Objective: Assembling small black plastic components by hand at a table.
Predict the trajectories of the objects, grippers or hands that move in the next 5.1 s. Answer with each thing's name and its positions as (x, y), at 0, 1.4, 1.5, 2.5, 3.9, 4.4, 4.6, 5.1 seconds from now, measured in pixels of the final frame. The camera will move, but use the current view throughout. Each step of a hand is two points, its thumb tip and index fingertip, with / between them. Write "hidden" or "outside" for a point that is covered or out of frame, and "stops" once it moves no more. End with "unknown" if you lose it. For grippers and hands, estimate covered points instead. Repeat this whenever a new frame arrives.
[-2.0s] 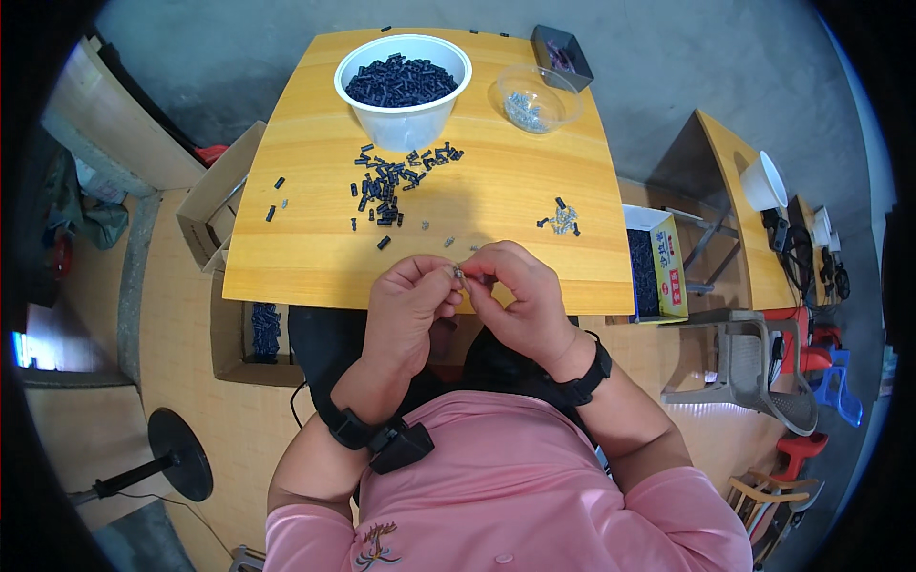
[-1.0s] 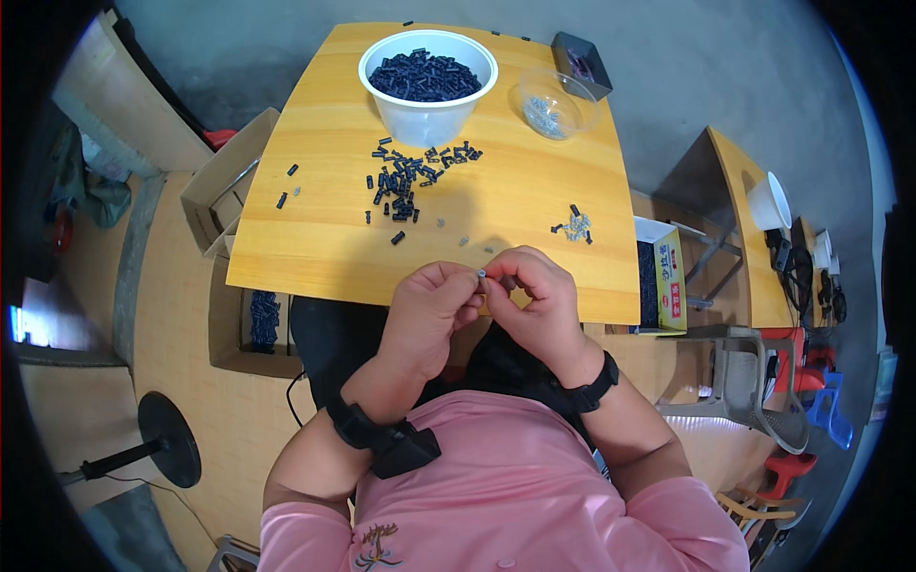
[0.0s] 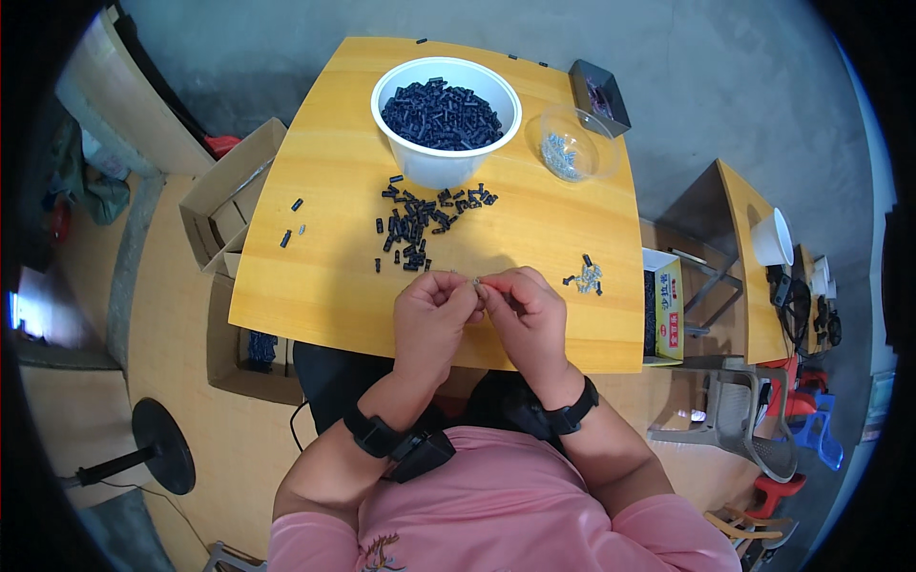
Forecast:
small black plastic sleeve: (415, 281) (415, 281) (415, 281) (412, 284) (464, 329) (451, 319) (448, 321) (428, 308)
left hand: (469, 281)/(469, 283) (415, 256)/(421, 241) (401, 258)/(407, 242) (413, 293)/(407, 283) (459, 341)/(466, 330) (443, 323)/(456, 321) (439, 323)/(454, 321) (418, 313)/(428, 312)
right hand: (485, 292)/(486, 283) (500, 307)/(501, 297) (501, 307)/(501, 297) (487, 313)/(488, 306) (471, 327)/(467, 321) (456, 342)/(452, 317) (454, 341)/(450, 317) (453, 265)/(451, 259)

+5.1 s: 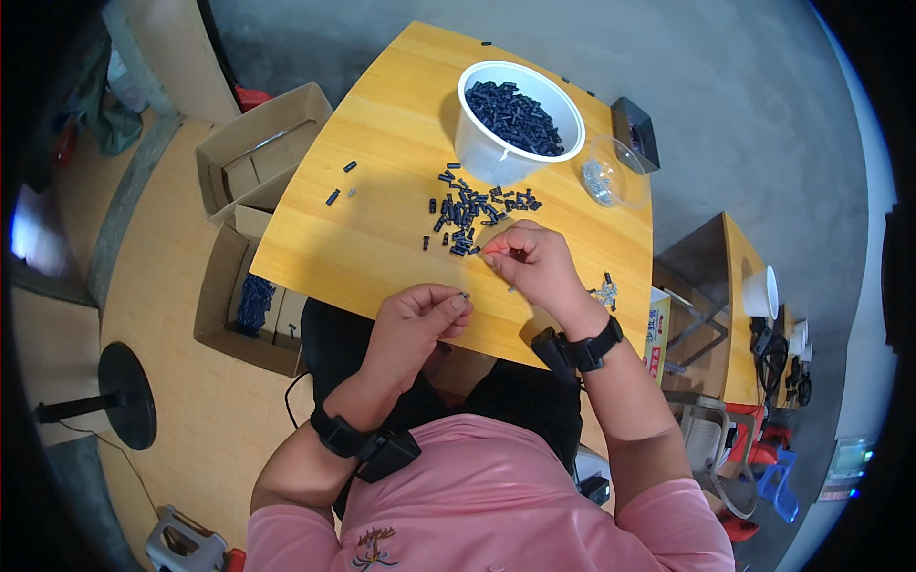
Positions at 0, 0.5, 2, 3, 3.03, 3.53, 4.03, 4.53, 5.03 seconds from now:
small black plastic sleeve: (465, 295) (462, 296) (484, 308) (487, 331) (488, 330) (488, 327) (486, 332) (484, 329) hidden
left hand: (458, 297)/(464, 299) (455, 299)/(461, 298) (476, 314)/(478, 310) (482, 329)/(491, 332) (482, 329)/(492, 331) (482, 332)/(486, 326) (485, 342)/(482, 330) (480, 328)/(487, 329) (481, 343)/(486, 348)
right hand: (492, 259)/(492, 253) (491, 255)/(487, 246) (487, 342)/(489, 310) (486, 347)/(493, 318) (485, 347)/(493, 319) (496, 346)/(500, 320) (495, 333)/(494, 325) (488, 351)/(493, 324) (478, 364)/(487, 348)

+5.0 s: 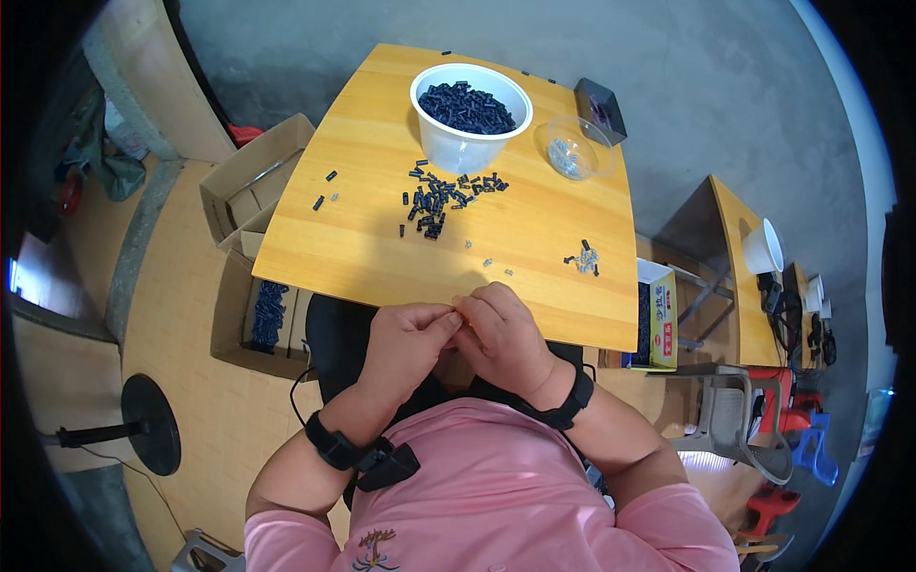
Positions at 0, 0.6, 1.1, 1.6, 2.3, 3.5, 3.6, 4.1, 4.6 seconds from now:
small silver metal spring: (468, 243) (468, 243) (468, 243) (468, 243) (468, 243) (470, 260) (474, 263) (483, 274) (494, 277)
left hand: (458, 313)/(466, 320) (445, 339)/(454, 336) (393, 344)/(401, 338) (292, 326)/(298, 332) (209, 276)/(210, 267) (464, 265)/(464, 250) (467, 267)/(471, 255) (478, 282)/(478, 270) (484, 284)/(484, 273)
right hand: (456, 332)/(461, 315) (450, 352)/(465, 341) (403, 358)/(411, 347) (456, 302)/(465, 290) (532, 264)/(533, 264) (475, 260)/(471, 259) (475, 267)/(469, 264) (490, 278)/(487, 270) (496, 277)/(495, 278)

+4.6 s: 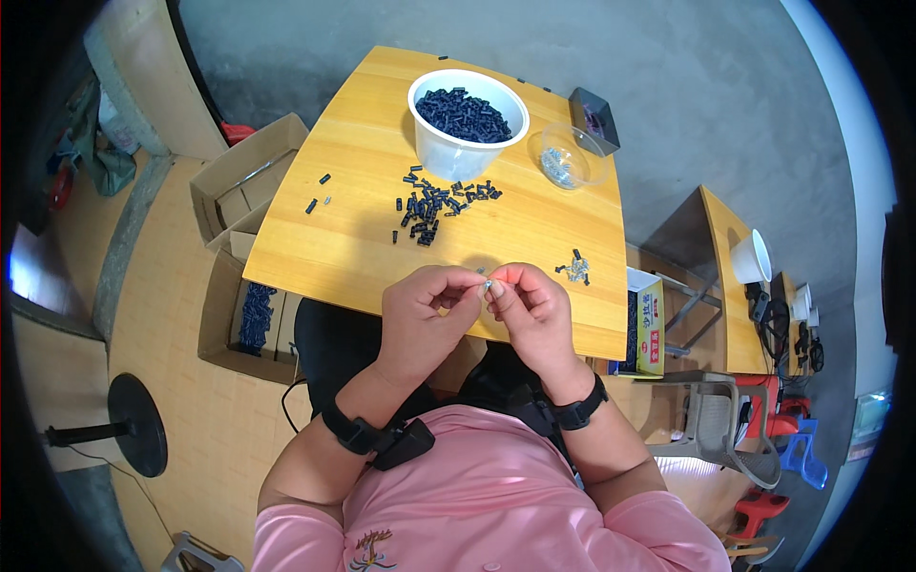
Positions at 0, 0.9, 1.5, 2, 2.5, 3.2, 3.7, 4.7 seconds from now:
small silver metal spring: (488, 285) (484, 298) (473, 293) (473, 303) (471, 290) (479, 272) hidden hidden
left hand: (478, 292)/(478, 280) (475, 303)/(474, 295) (464, 292)/(465, 295) (464, 297)/(468, 303) (463, 287)/(466, 290) (473, 265)/(474, 273) (478, 287)/(473, 298) (489, 308)/(487, 320)
right hand: (490, 285)/(489, 286) (491, 297)/(490, 298) (489, 295)/(488, 285) (492, 320)/(484, 297) (491, 305)/(479, 283) (489, 285)/(488, 266) (493, 314)/(485, 291) (501, 336)/(496, 321)

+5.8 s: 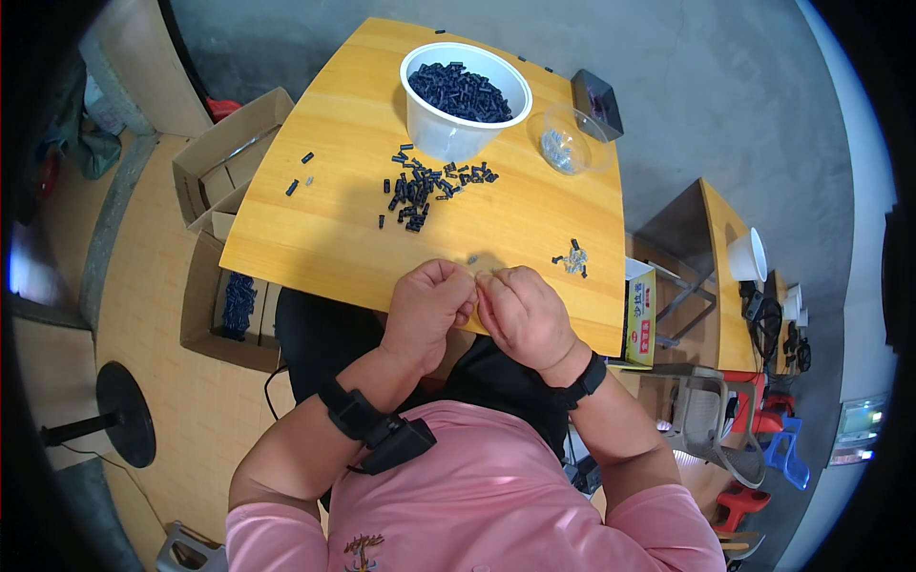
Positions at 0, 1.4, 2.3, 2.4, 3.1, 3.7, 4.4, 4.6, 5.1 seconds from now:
small silver metal spring: hidden hidden (490, 278) (491, 277) (494, 278) (493, 290) (490, 303) (489, 299) hidden
left hand: (470, 277)/(468, 282) (486, 260)/(484, 248) (485, 287)/(487, 269) (485, 286)/(487, 270) (487, 284)/(484, 282) (486, 296)/(482, 287) (487, 306)/(481, 307) (485, 304)/(481, 304) (496, 308)/(495, 303)
right hand: (485, 297)/(484, 275) (493, 275)/(490, 231) (500, 286)/(497, 278) (499, 285)/(496, 278) (499, 279)/(498, 281) (498, 293)/(498, 293) (502, 312)/(507, 310) (497, 309)/(503, 310) (495, 294)/(495, 299)

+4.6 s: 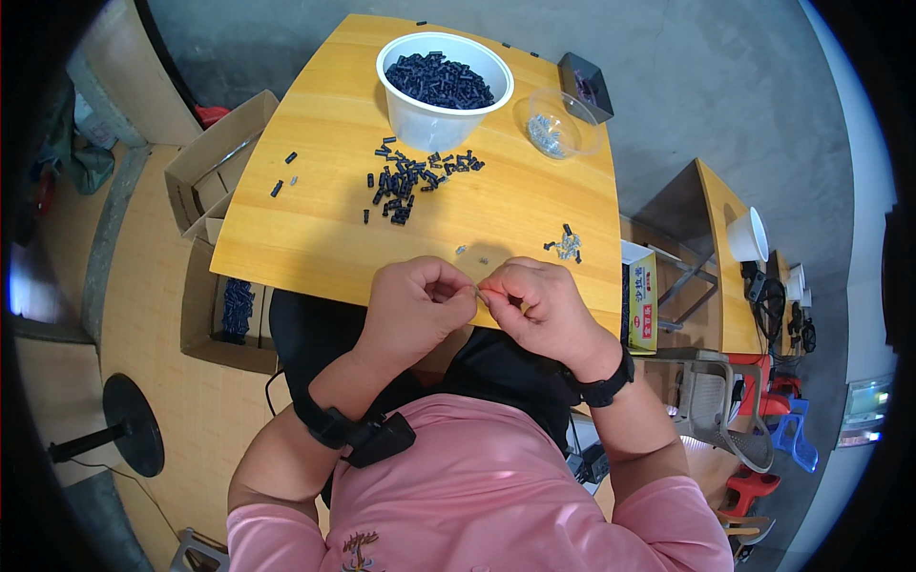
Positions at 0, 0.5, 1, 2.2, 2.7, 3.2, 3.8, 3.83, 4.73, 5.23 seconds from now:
small silver metal spring: (461, 249) (461, 249) (461, 249) (461, 249) (461, 249) (461, 249) (462, 248) (462, 248) (462, 248) (487, 250)
left hand: (473, 295)/(470, 296) (484, 299)/(484, 294) (417, 208)/(419, 205) outside (305, 450)/(316, 393) (451, 268)/(452, 255) (454, 270)/(454, 262) (454, 271)/(454, 264) (449, 264)/(448, 255) (480, 262)/(485, 250)
right hand: (486, 300)/(492, 300) (483, 285)/(484, 289) (526, 216)/(521, 222) (522, 289)/(524, 287) (511, 299)/(513, 296) (491, 265)/(491, 263) (504, 265)/(509, 265) (506, 265)/(510, 265) (504, 258)/(512, 260) (489, 259)/(486, 263)

